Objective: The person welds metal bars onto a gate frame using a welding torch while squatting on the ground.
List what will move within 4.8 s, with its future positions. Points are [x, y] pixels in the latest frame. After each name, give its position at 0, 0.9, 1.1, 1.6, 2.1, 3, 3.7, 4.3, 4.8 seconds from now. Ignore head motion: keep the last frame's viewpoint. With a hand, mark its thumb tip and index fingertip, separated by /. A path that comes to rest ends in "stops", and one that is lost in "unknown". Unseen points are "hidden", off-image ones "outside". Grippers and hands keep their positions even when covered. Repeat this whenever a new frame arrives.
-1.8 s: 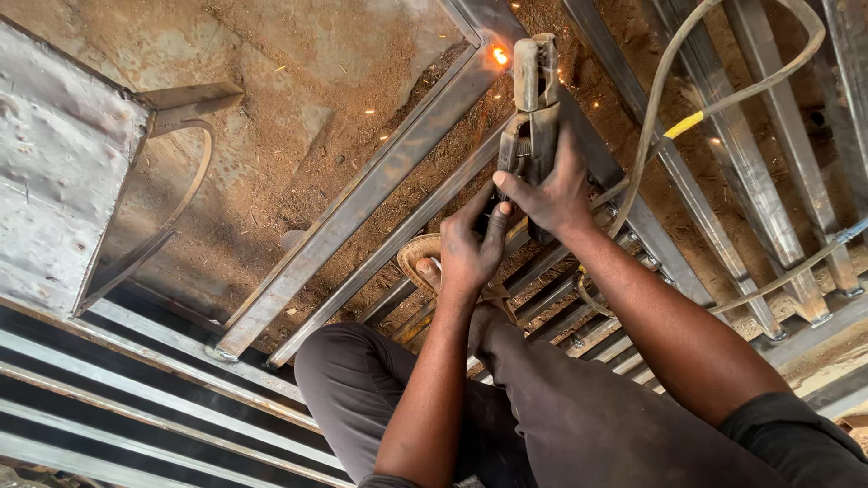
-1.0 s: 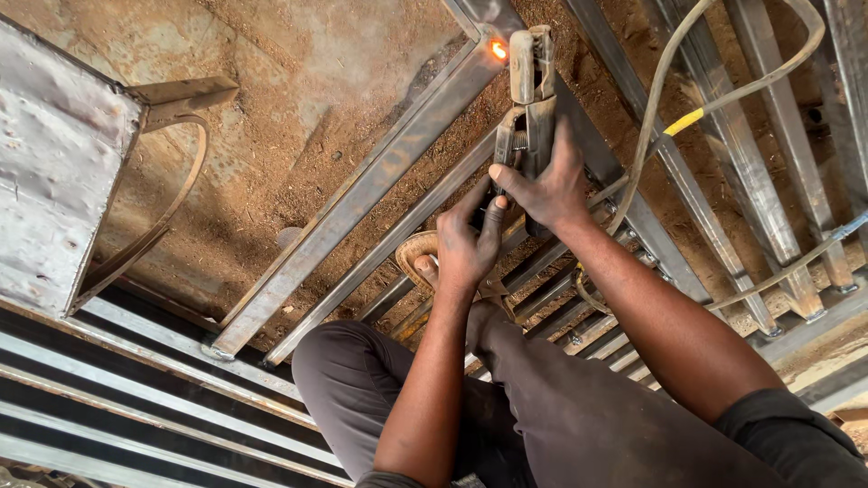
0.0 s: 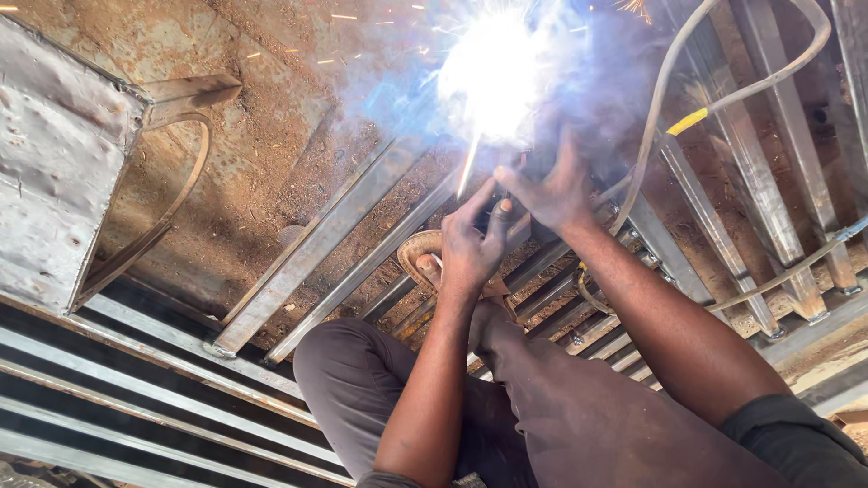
welding electrode holder: [532, 142] [531, 138] [538, 130] [542, 132] [548, 131] [558, 137] [570, 144] [577, 139] [574, 127]
left hand: [513, 201]/[495, 173] [508, 204]/[494, 180] [515, 205]/[498, 178] [524, 215]/[507, 180] [529, 216]/[508, 176] [551, 243]/[527, 200] [399, 193]/[395, 203] [409, 201]/[406, 199] [433, 170]/[424, 154]
right hand: [504, 170]/[536, 135] [500, 173]/[539, 122] [507, 177]/[541, 131] [513, 187]/[552, 139] [520, 186]/[588, 136] [539, 192]/[572, 140] [543, 193]/[573, 146] [547, 185]/[578, 141] [548, 178]/[575, 131]

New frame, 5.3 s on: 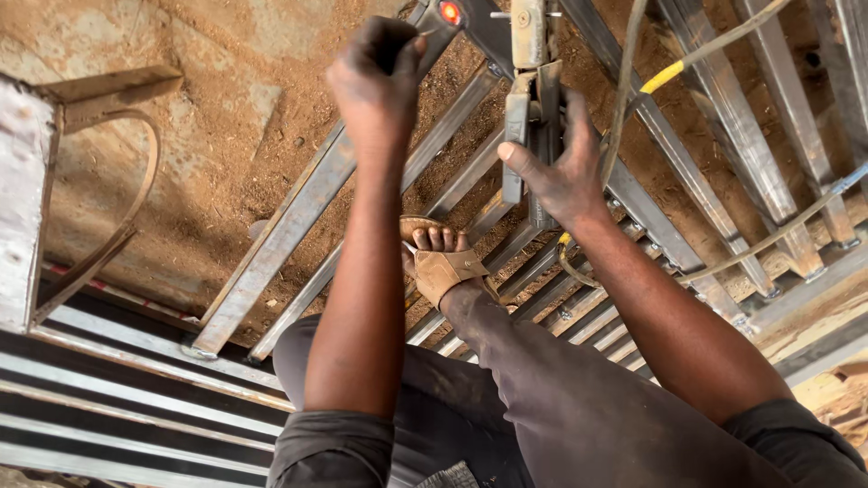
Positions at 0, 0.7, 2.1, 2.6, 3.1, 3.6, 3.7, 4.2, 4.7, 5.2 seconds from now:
welding electrode holder: [532, 98] [515, 88] [510, 88] [506, 87] [498, 86] [495, 83] [495, 84] [498, 83] [497, 85] [509, 85]
left hand: [414, 35]/[410, 34] [435, 7]/[423, 4] [412, 27]/outside [408, 14]/[399, 1] [420, 20]/[412, 20] [422, 25]/[412, 21] [422, 28]/[412, 24] [433, 22]/[413, 15] [420, 50]/[397, 10] [419, 31]/[414, 12]
right hand: [510, 149]/[544, 94] [490, 145]/[536, 79] [483, 141]/[517, 92] [477, 140]/[510, 78] [476, 147]/[508, 92] [473, 143]/[509, 88] [470, 142]/[513, 83] [477, 148]/[515, 93] [472, 140]/[510, 83] [480, 142]/[519, 70]

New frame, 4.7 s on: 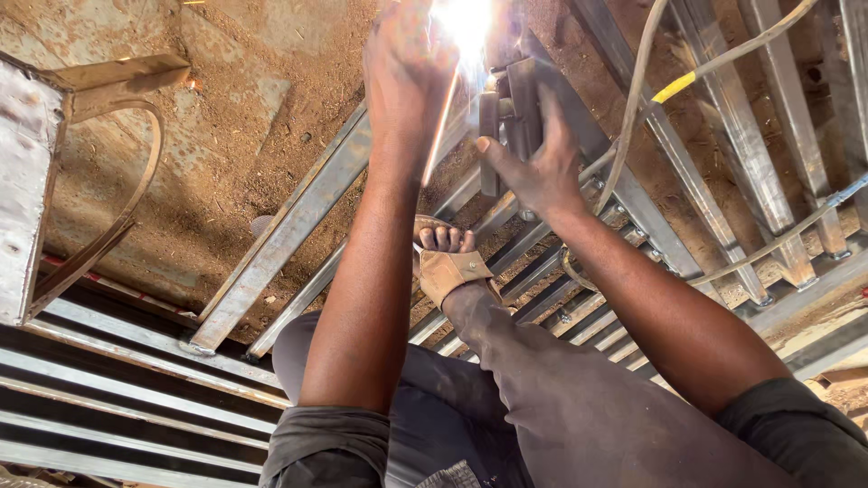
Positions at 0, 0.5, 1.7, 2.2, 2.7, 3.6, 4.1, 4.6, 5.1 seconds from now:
welding electrode holder: [511, 89] [524, 89] [511, 96] [514, 96] [508, 100] [588, 100] [636, 109] [638, 31] [645, 1]
left hand: [434, 51]/[413, 9] [436, 31]/[434, 12] [459, 64]/[436, 22] [349, 60]/[323, 35] [278, 187]/[248, 176] [99, 255]/[67, 246] unknown
right hand: [485, 143]/[522, 87] [494, 146]/[533, 75] [485, 148]/[515, 97] [489, 149]/[525, 92] [479, 150]/[509, 90] [584, 146]/[582, 108] [632, 155]/[631, 103] [636, 90]/[684, 24] [655, 60]/[691, 19]

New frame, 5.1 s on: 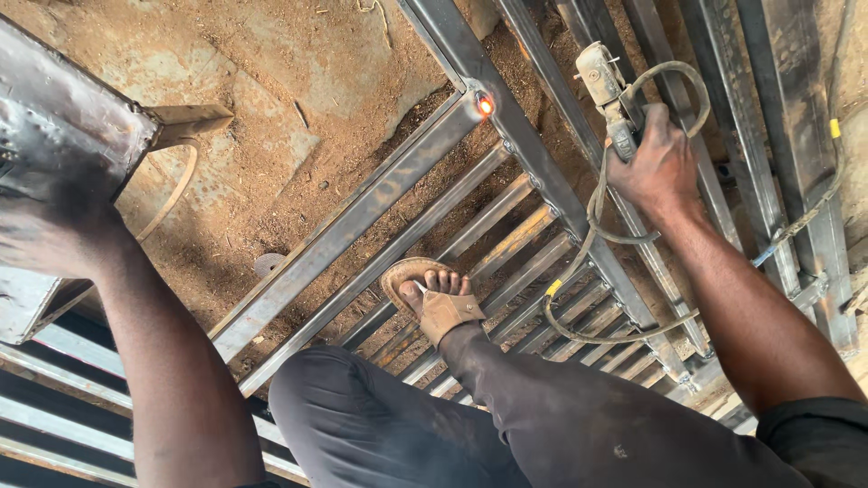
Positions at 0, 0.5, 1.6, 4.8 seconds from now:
welding electrode holder: [612, 104] [612, 98] [622, 106] [674, 111]
left hand: [47, 186]/[8, 205] [55, 179]/[11, 203] [51, 177]/outside [23, 147]/outside
right hand: [620, 146]/[644, 120] [616, 139]/[643, 124] [616, 158]/[652, 134] [650, 142]/[667, 122]

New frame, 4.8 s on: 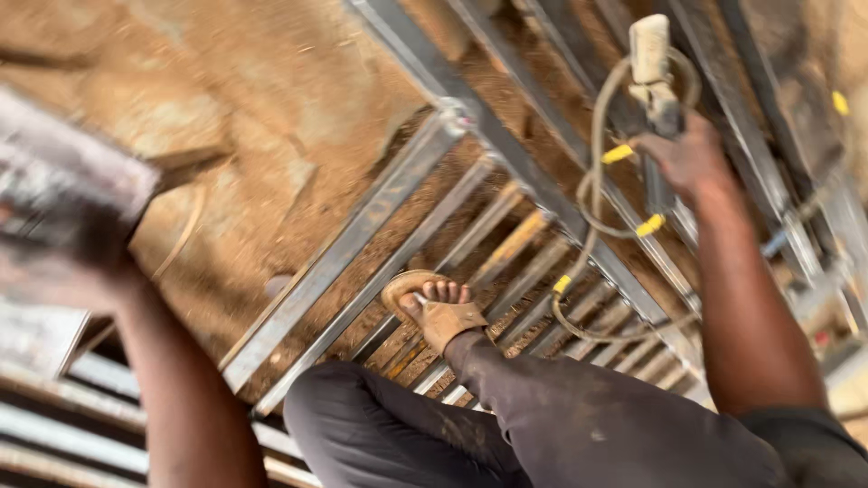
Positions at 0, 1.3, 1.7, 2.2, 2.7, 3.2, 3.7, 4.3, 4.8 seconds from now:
welding electrode holder: [655, 108] outside outside outside outside outside outside outside outside
small metal stool: [65, 203] [65, 203] [65, 203] [65, 203] [65, 203] [65, 203] [65, 203] [105, 213] [156, 214]
left hand: [51, 203]/outside outside outside outside outside outside outside [36, 310]/[59, 331] [113, 319]/[136, 329]
right hand: [634, 141]/[650, 119] outside outside outside outside outside outside outside outside

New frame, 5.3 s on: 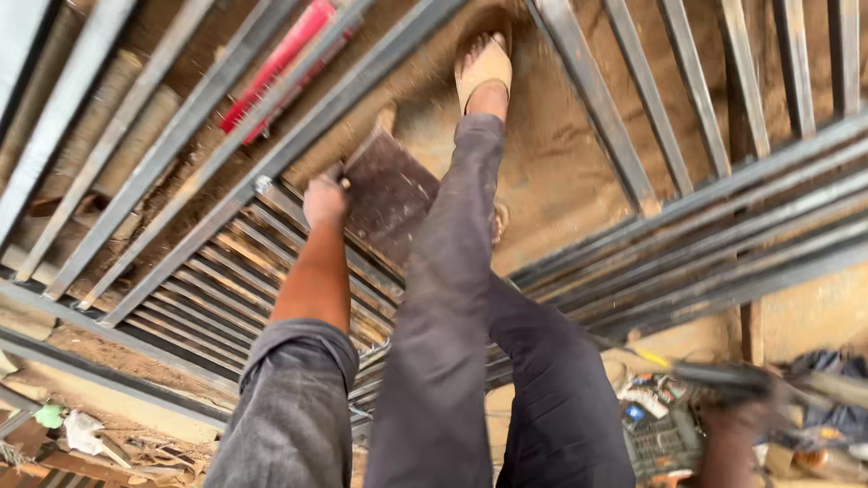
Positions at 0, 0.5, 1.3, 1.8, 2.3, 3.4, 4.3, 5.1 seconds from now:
welding electrode holder: [746, 384] [821, 163] hidden hidden [750, 124] [639, 26] hidden hidden
small metal stool: [387, 197] [373, 191] [355, 164] [377, 178] stops
red welding rod packet: [289, 70] [289, 70] [289, 70] [289, 70] [307, 82] [306, 80] [336, 81] [337, 82]
left hand: [333, 178]/[340, 169] [338, 187]/[337, 179] [319, 185]/[325, 167] [286, 61]/[282, 54] [310, 39]/[301, 49] [314, 87]/[303, 99] [260, 88]/[251, 96] [257, 104]/[253, 105]
right hand: [779, 371]/[774, 364] [749, 188]/[797, 168] unknown

